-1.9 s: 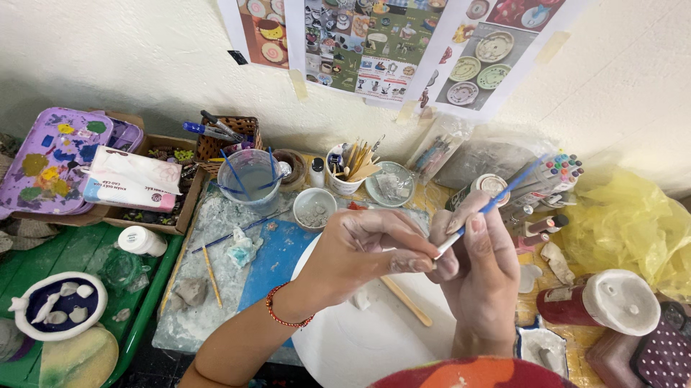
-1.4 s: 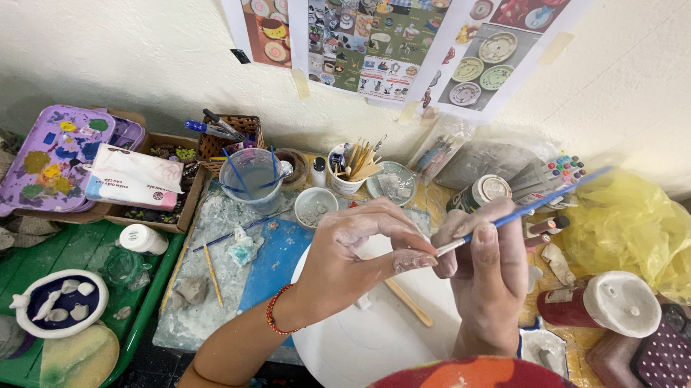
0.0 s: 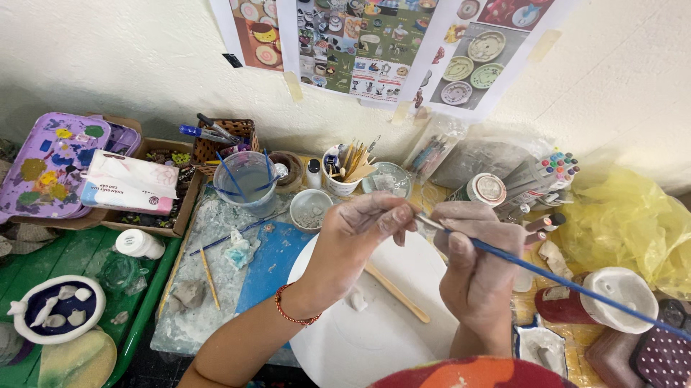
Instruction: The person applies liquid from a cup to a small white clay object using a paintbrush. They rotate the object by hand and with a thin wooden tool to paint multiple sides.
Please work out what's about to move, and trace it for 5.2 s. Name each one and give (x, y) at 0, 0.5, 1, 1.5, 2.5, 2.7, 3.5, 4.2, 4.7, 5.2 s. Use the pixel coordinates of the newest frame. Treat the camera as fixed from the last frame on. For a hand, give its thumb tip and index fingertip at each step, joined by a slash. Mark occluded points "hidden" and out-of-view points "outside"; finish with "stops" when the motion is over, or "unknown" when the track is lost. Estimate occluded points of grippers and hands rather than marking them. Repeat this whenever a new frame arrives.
blue-handled flat paintbrush: (545, 274) (549, 238) (523, 255) (357, 196) (272, 177) (274, 176) (323, 156) (504, 233) (540, 270) (542, 277)
crumpled paint-stained tissue: (239, 251) (239, 251) (239, 251) (249, 254) (262, 257) (260, 251) (250, 228) (377, 213) (406, 227) (405, 235)
left hand: (401, 217)/(414, 214) (405, 219)/(419, 215) (399, 205)/(404, 201) (258, 176)/(249, 174) (264, 251)/(256, 253) (256, 249)/(253, 236) (247, 225)/(262, 210) (363, 232)/(378, 182) (401, 241)/(417, 206) (406, 237)/(408, 214)
right hand: (458, 235)/(467, 224) (475, 228)/(475, 220) (446, 223)/(458, 216) (336, 200)/(340, 191) (262, 184)/(279, 184) (264, 187)/(272, 181) (326, 154)/(322, 157) (504, 240)/(508, 217) (536, 253)/(533, 245) (541, 292)/(561, 259)

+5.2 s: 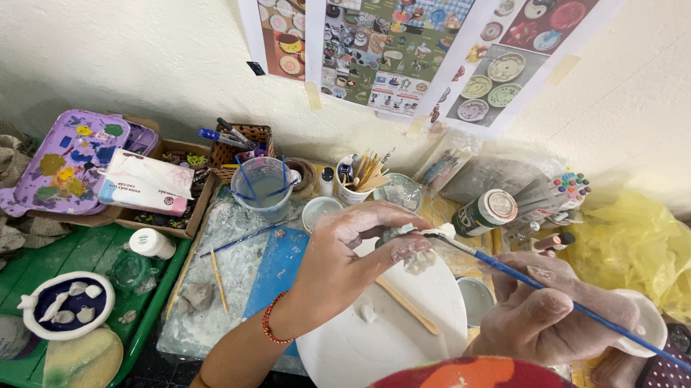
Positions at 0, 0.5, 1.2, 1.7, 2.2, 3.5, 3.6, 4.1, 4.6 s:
blue-handled flat paintbrush: (551, 292) (474, 299) (546, 300) (557, 309) (538, 301) (351, 157) (387, 167) (501, 270) (524, 290)
crumpled paint-stained tissue: (417, 246) (400, 226) (410, 242) (411, 242) (409, 244) (199, 173) (221, 176) (335, 270) (339, 282)
left hand: (418, 248)/(420, 225) (415, 236)/(402, 218) (411, 231)/(415, 220) (405, 234)/(413, 222) (406, 238)/(416, 224) (216, 149)/(251, 143) (258, 159)/(264, 146) (401, 275)/(407, 249) (396, 280)/(402, 264)
right hand: (550, 307)/(571, 275) (481, 306)/(502, 299) (526, 298)/(539, 266) (525, 298)/(536, 273) (524, 296)/(542, 277) (348, 160)/(347, 158) (399, 167)/(396, 167) (532, 281)/(521, 275) (552, 301)/(541, 292)

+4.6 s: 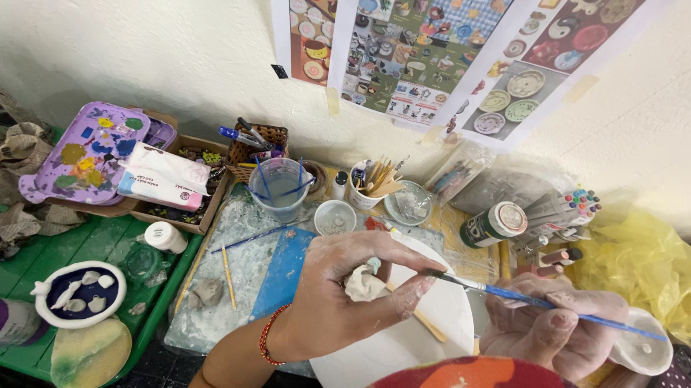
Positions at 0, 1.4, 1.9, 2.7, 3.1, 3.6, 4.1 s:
blue-handled flat paintbrush: (540, 303) (546, 284) (544, 284) (525, 263) (516, 260) (510, 248) (518, 252)
crumpled paint-stained tissue: (365, 281) (372, 261) (371, 254) (375, 267) (376, 261) (377, 269) (382, 248)
left hand: (421, 283)/(428, 268) (430, 277)/(433, 264) (431, 277)/(438, 258) (433, 277)/(444, 259) (433, 274)/(438, 260) (440, 277)/(447, 259) (437, 266)/(441, 254)
right hand: (568, 315)/(556, 306) (570, 286)/(560, 284) (567, 288)/(559, 278) (556, 264)/(538, 272) (543, 258)/(525, 270) (535, 241)/(518, 251) (543, 249)/(524, 255)

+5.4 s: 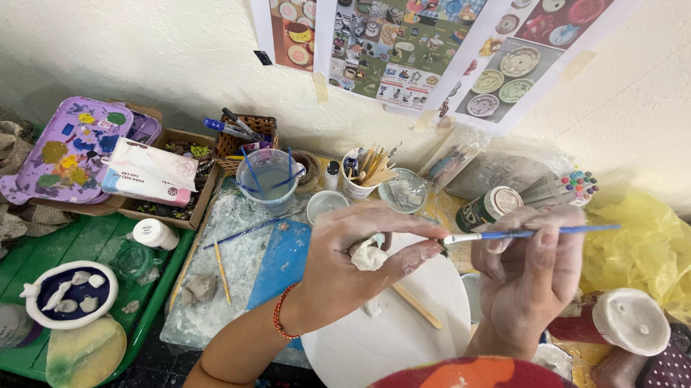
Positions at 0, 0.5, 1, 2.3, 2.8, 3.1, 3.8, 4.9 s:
blue-handled flat paintbrush: (524, 233) (516, 240) (509, 225) (529, 243) (524, 230) (529, 244) (558, 286) (503, 318)
crumpled paint-stained tissue: (369, 253) (363, 244) (370, 248) (374, 230) (384, 247) (376, 235) (419, 213) (398, 230)
left hand: (433, 254)/(436, 231) (426, 253)/(430, 237) (436, 257)/(437, 233) (429, 248)/(427, 237) (442, 263)/(446, 245) (429, 240)/(434, 234) (413, 226)/(418, 199) (385, 196)/(414, 216)
right hand: (547, 231)/(532, 234) (542, 235)/(525, 240) (534, 220)/(517, 228) (546, 238)/(537, 241) (554, 220)/(530, 230) (557, 236)/(539, 242) (580, 291)/(582, 273) (486, 317)/(513, 292)

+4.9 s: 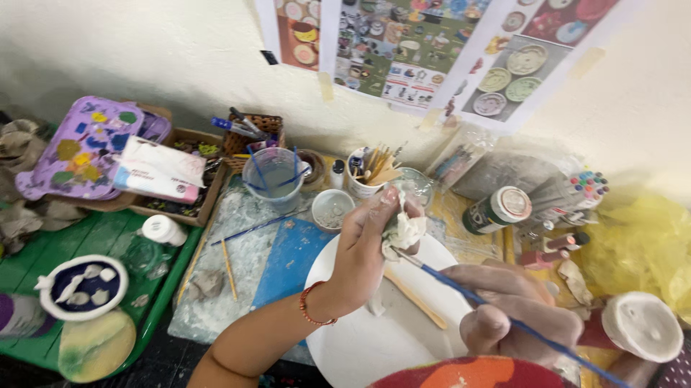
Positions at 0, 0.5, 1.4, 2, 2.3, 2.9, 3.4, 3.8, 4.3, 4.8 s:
blue-handled flat paintbrush: (507, 319) (508, 308) (530, 306) (526, 305) (538, 306) (501, 237) (485, 232) (529, 237) (572, 292) (543, 260)
crumpled paint-stained tissue: (403, 230) (392, 232) (400, 237) (423, 244) (421, 234) (394, 281) (392, 277) (405, 253) (412, 253) (394, 260)
left hand: (390, 195)/(419, 216) (390, 193)/(411, 223) (391, 196)/(417, 217) (419, 235)/(429, 223) (429, 234)/(426, 221) (426, 244)/(426, 270) (425, 240)/(424, 269) (408, 213)/(431, 242) (418, 239)/(432, 247) (412, 244)/(417, 252)
right hand: (490, 318)/(519, 293) (501, 315)/(516, 289) (520, 296)/(545, 288) (509, 308)/(543, 274) (509, 278)/(507, 276) (527, 224)/(514, 238) (510, 218)/(501, 223) (561, 224)/(547, 245) (616, 284)/(637, 273) (580, 256)/(561, 267)

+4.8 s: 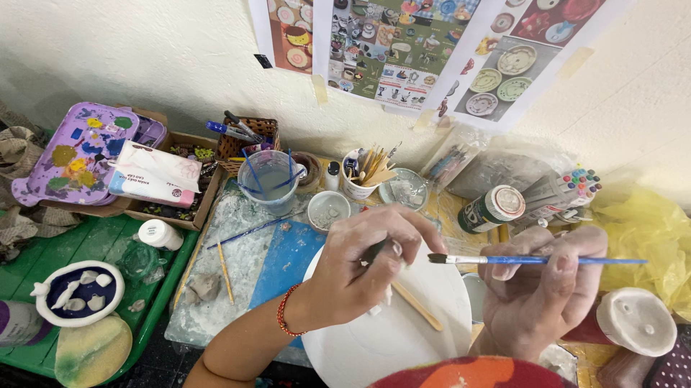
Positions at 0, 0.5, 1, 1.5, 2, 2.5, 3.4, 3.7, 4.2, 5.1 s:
blue-handled flat paintbrush: (534, 260) (502, 247) (447, 231) (323, 157) (363, 148) (505, 245) (514, 262) (521, 254) (513, 249) (498, 221)
crumpled paint-stained tissue: (387, 262) (386, 273) (381, 267) (248, 181) (228, 164) (345, 238) (361, 256) (366, 259) (371, 251) (369, 228)
left hand: (404, 245)/(409, 253) (428, 277)/(432, 265) (423, 274)/(421, 258) (268, 150)/(270, 176) (263, 139)/(262, 127) (398, 253)/(403, 229) (412, 270)/(412, 247) (412, 267)/(423, 249) (415, 264)/(421, 246) (405, 232)/(413, 220)
right hand: (570, 255)/(553, 267) (530, 235)/(514, 249) (467, 211)/(452, 226) (314, 165)/(319, 162) (364, 146)/(363, 151) (536, 247)/(513, 263) (550, 265)/(534, 270) (555, 253)/(535, 264) (546, 247)/(527, 266) (525, 216)/(510, 229)

